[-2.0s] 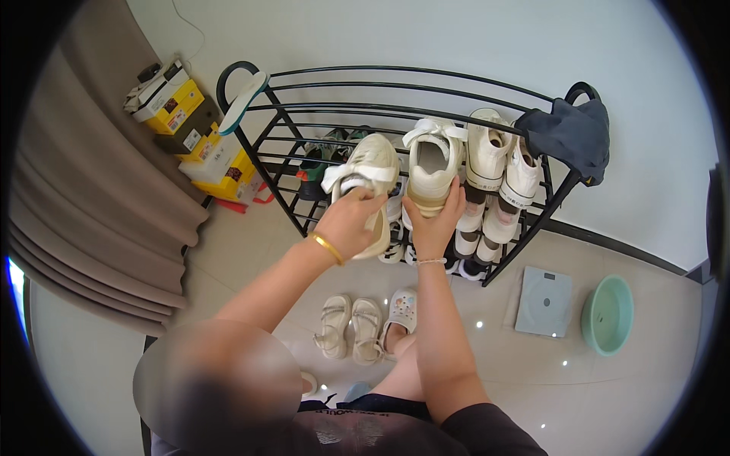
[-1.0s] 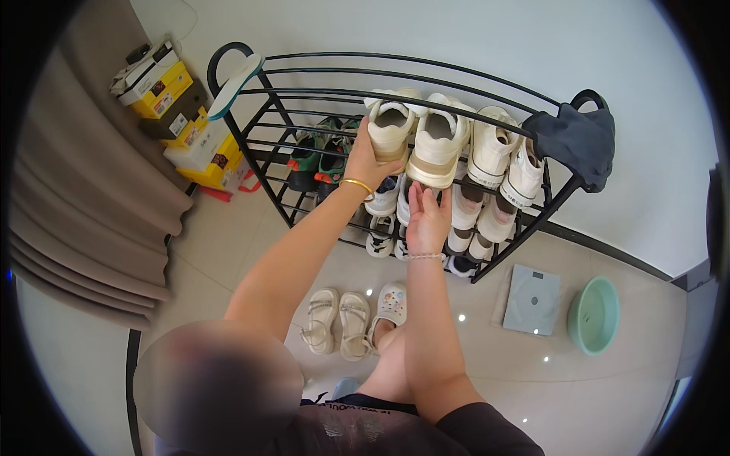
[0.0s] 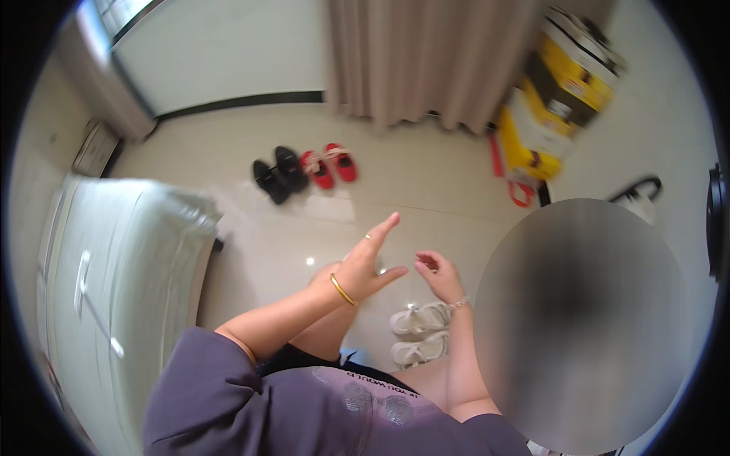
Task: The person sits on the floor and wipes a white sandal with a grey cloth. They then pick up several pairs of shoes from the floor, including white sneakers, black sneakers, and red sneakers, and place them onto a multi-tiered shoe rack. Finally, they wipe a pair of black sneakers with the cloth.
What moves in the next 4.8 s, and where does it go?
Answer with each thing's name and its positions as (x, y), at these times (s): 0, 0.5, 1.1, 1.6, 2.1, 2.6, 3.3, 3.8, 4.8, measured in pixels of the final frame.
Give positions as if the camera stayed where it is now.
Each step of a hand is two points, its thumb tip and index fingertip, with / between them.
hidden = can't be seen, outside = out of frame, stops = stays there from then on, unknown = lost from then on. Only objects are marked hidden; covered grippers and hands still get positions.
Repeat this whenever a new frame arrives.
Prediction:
pair of white platform sneakers: hidden (214, 403) (231, 411) (244, 408) (248, 375) (225, 262) (584, 326) (657, 331) (619, 301)
left hand: (402, 272)/(394, 214) (234, 338)/(216, 324) (265, 416)/(253, 419) (266, 414)/(263, 417) (251, 368)/(252, 374) (232, 268)/(229, 268) (546, 317)/(535, 306) (647, 307)/(643, 293) (611, 289)/(606, 277)
right hand: (417, 264)/(418, 256) (389, 282)/(389, 276) (360, 247)/(359, 254) (378, 262)/(381, 262) (370, 273)/(377, 265) (368, 306)/(397, 282) (561, 344)/(549, 313) (629, 374)/(634, 344) (591, 329)/(589, 313)

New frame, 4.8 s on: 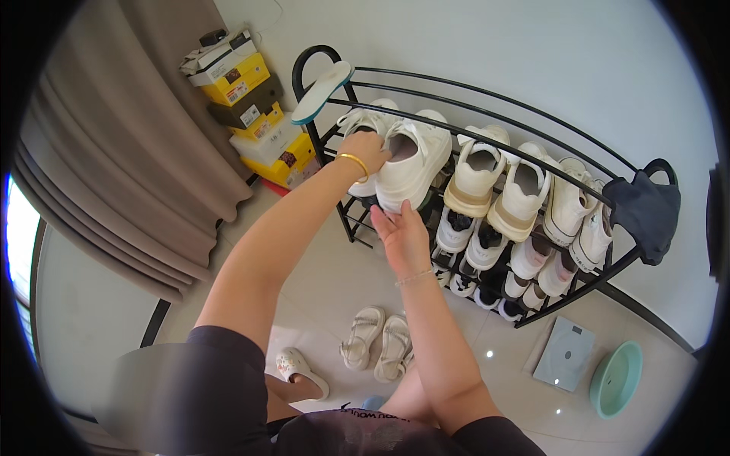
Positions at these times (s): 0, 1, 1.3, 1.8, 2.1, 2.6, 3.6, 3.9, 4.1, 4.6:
black sneaker: (204, 383) (204, 383) (204, 383) (204, 383) (204, 383) (203, 384) (235, 391) (232, 389) (229, 388) (180, 335)
black sneaker: (202, 361) (202, 361) (202, 361) (202, 361) (202, 361) (203, 362) (238, 367) (241, 367) (240, 370) (200, 325)
pair of red sneakers with white stripes: (213, 333) (213, 333) (213, 333) (213, 333) (213, 333) (213, 333) (235, 333) (270, 331) (283, 326) (355, 338)
left hand: (388, 155)/(375, 156) (324, 285)/(304, 256) (212, 395)/(197, 391) (229, 395)/(218, 393) (231, 388)/(217, 385) (223, 370)/(215, 370) (262, 378)/(258, 382) (263, 383)/(257, 388) (252, 384)/(245, 386) (203, 359)/(195, 354)
right hand: (412, 201)/(396, 196) (386, 208)/(384, 208) (270, 309)/(270, 305) (344, 338)/(346, 336) (307, 357)/(309, 349) (245, 342)/(238, 333) (254, 346)/(248, 337) (284, 347)/(289, 334) (294, 340)/(306, 328) (359, 364)/(380, 352)

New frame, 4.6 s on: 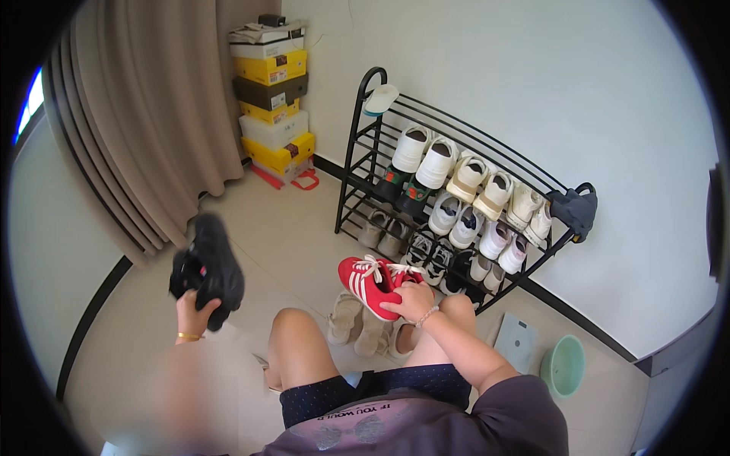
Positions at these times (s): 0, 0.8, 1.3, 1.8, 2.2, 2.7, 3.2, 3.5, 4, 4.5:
pair of white platform sneakers: (424, 155) (424, 155) (424, 155) (424, 157) (420, 165) (460, 136) (459, 123) stops
black sneaker: (188, 277) (512, 131) (515, 141) (509, 148) stops
black sneaker: (217, 268) (533, 165) (546, 174) stops
pair of red sneakers with white stripes: (379, 284) (392, 294) (407, 286) (404, 292) (403, 287) (393, 297) (402, 285) (396, 286) (403, 260) (395, 288)
left hand: (218, 303)/(205, 299) (518, 175)/(510, 155) (546, 168)/(544, 151) (424, 172)/(419, 153) (431, 177)/(411, 163) (463, 147)/(431, 122) (468, 131)/(449, 116) (470, 122)/(454, 112) (392, 249)/(379, 225) (381, 288)/(376, 278)
right hand: (381, 306)/(395, 299) (384, 303)/(390, 296) (396, 293)/(408, 290) (391, 302)/(403, 298) (390, 296)/(399, 291) (380, 306)/(391, 301) (386, 295)/(398, 292) (379, 295)/(391, 292) (384, 272)/(395, 272) (385, 306)/(390, 297)

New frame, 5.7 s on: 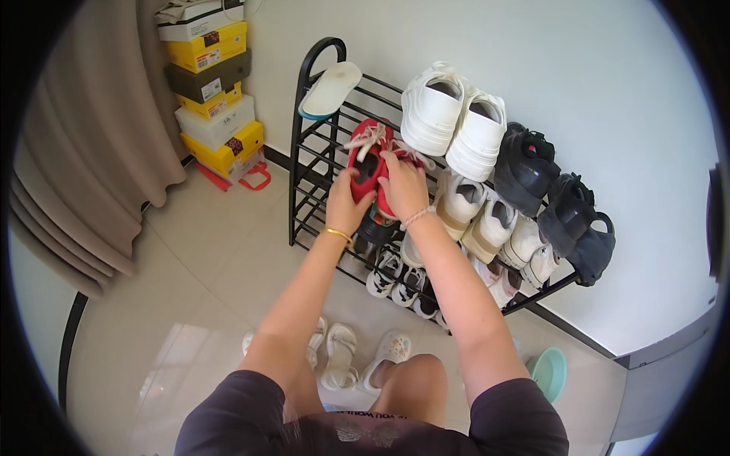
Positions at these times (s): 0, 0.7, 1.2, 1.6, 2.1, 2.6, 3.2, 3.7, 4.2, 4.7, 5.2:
cream sneaker with tan heel: (460, 203) (460, 203) (452, 205) (428, 193) (435, 194) stops
cream sneaker with tan heel: (492, 226) (492, 226) (487, 219) (467, 204) (471, 211) stops
pair of white platform sneakers: (454, 122) (454, 122) (454, 122) (454, 122) (454, 122) (454, 122) (459, 119) (445, 111) (420, 97) (424, 94) (417, 96)
black sneaker: (525, 168) (525, 168) (525, 168) (525, 168) (525, 168) (525, 168) (525, 168) (525, 168) (487, 142) (487, 140) (484, 134)
black sneaker: (567, 213) (567, 213) (567, 213) (567, 213) (567, 213) (567, 213) (562, 208) (539, 187) (520, 168) (524, 165) (512, 159)
pair of red sneakers with white stripes: (383, 165) (390, 160) (387, 159) (376, 152) (384, 158) stops
white canvas high-top sneaker: (520, 243) (520, 243) (520, 243) (520, 243) (520, 243) (504, 235) (495, 225) stops
white canvas high-top sneaker: (542, 264) (542, 264) (542, 264) (542, 264) (539, 263) (524, 256) (519, 247) stops
left hand: (372, 196)/(354, 174) (383, 171)/(382, 135) (389, 177)/(380, 154) (380, 173)/(377, 143) (479, 264)/(493, 241) (511, 239)/(510, 226) (478, 149)/(480, 111) (470, 137)/(458, 107) (439, 116)/(432, 85) (472, 151)/(460, 107) (444, 160)/(450, 108)
right hand: (382, 185)/(384, 155) (404, 212)/(432, 184) (448, 219)/(462, 203) (428, 208)/(447, 188) (527, 260)/(556, 250) (505, 260)/(532, 256) (557, 210)/(581, 191) (544, 191)/(552, 180) (521, 167)/(529, 156) (491, 164)/(503, 128) (492, 153)/(517, 129)

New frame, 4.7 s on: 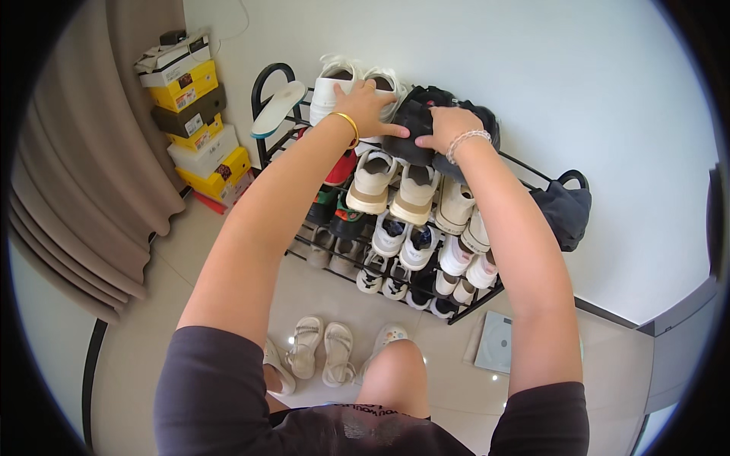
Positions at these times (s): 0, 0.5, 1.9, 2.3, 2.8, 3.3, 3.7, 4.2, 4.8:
black sneaker: (470, 139) (460, 137) (460, 137) (460, 137) (461, 135) (446, 206) (362, 331) (332, 301) (307, 333)
grey cloth with yellow underside: (565, 212) (565, 212) (542, 267) (424, 292) (430, 290) (521, 299) (471, 288) (319, 392) (355, 357)
left hand: (404, 136)/(391, 99) (377, 149)/(372, 102) (331, 321)/(319, 289) (417, 326)/(412, 293) (481, 152)/(471, 127) (448, 223)/(421, 217) (343, 393)/(296, 394) (304, 371)/(298, 368) (305, 385)/(305, 383)
right hand: (424, 143)/(434, 108) (428, 133)/(448, 105) (562, 246)/(558, 240) (476, 275)/(433, 261) (476, 279)/(440, 260) (500, 321)/(508, 289) (476, 274)/(495, 255) (323, 388)/(338, 370) (357, 326)/(377, 316)

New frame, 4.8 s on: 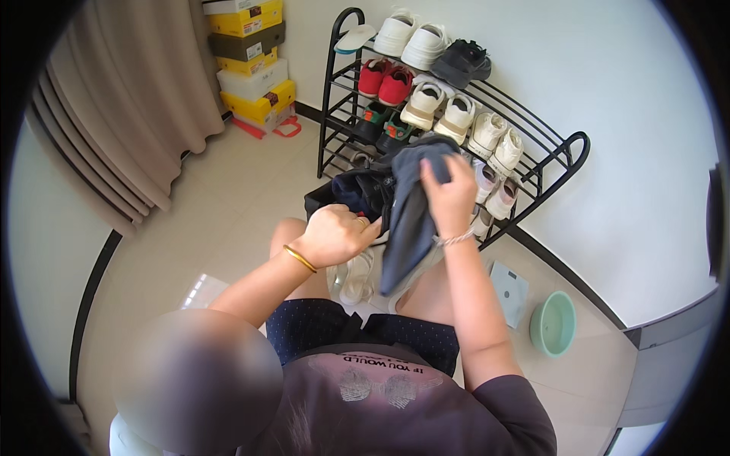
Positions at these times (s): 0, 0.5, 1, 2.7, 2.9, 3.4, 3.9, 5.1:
black sneaker: (367, 194) (412, 224) (417, 235) (395, 230) (400, 210) (378, 183) (365, 221) (332, 210)
grey cloth with yellow underside: (416, 199) (484, 231) (484, 238) (438, 230) (464, 210) (381, 253) (392, 179) (385, 269)
left hand: (363, 234)/(365, 229) (387, 262)/(390, 260) (407, 239)/(414, 252) (418, 259)/(400, 252) (414, 214)/(402, 212) (362, 175)/(375, 185) (356, 202)/(366, 199) (350, 225)/(356, 208)
right hand: (425, 165)/(439, 162) (518, 210)/(503, 192) (501, 218)/(497, 213) (443, 216)/(447, 214) (490, 189)/(489, 187) (369, 268)/(382, 254) (390, 180)/(402, 168) (395, 265)/(414, 253)

